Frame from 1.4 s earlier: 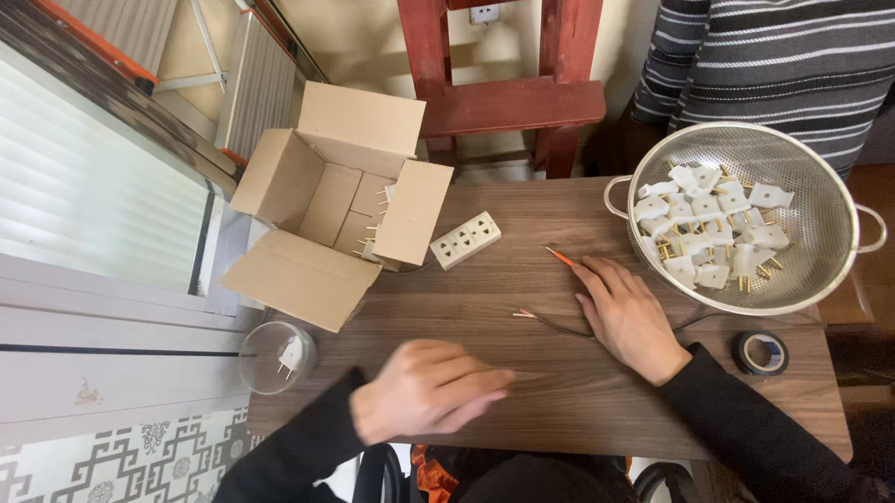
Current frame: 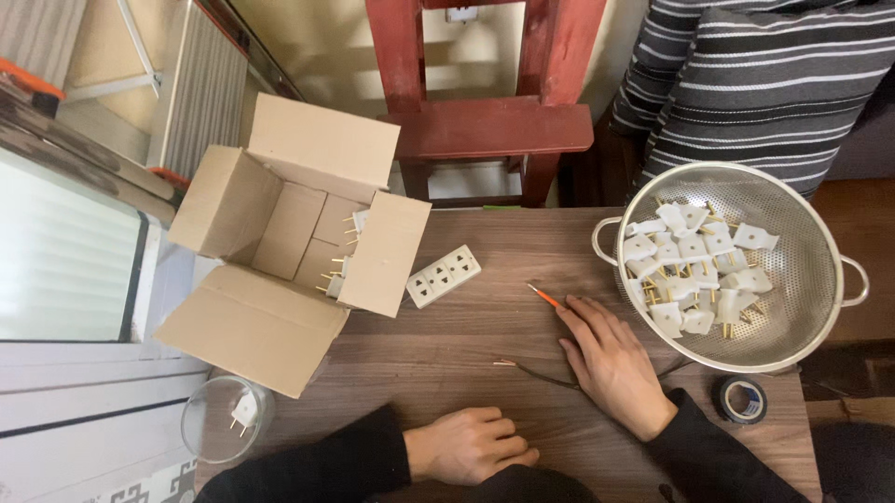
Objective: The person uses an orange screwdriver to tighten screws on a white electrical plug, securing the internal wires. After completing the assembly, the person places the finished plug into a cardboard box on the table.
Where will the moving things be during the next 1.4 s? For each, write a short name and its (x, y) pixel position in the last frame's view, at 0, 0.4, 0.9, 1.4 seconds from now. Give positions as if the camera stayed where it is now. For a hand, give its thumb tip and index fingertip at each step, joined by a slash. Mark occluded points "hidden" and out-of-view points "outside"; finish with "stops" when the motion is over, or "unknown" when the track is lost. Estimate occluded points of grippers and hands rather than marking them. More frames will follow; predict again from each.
right hand: (563, 343)/(559, 309) (562, 343)/(561, 309) (564, 343)/(561, 309) (659, 409)/(659, 367)

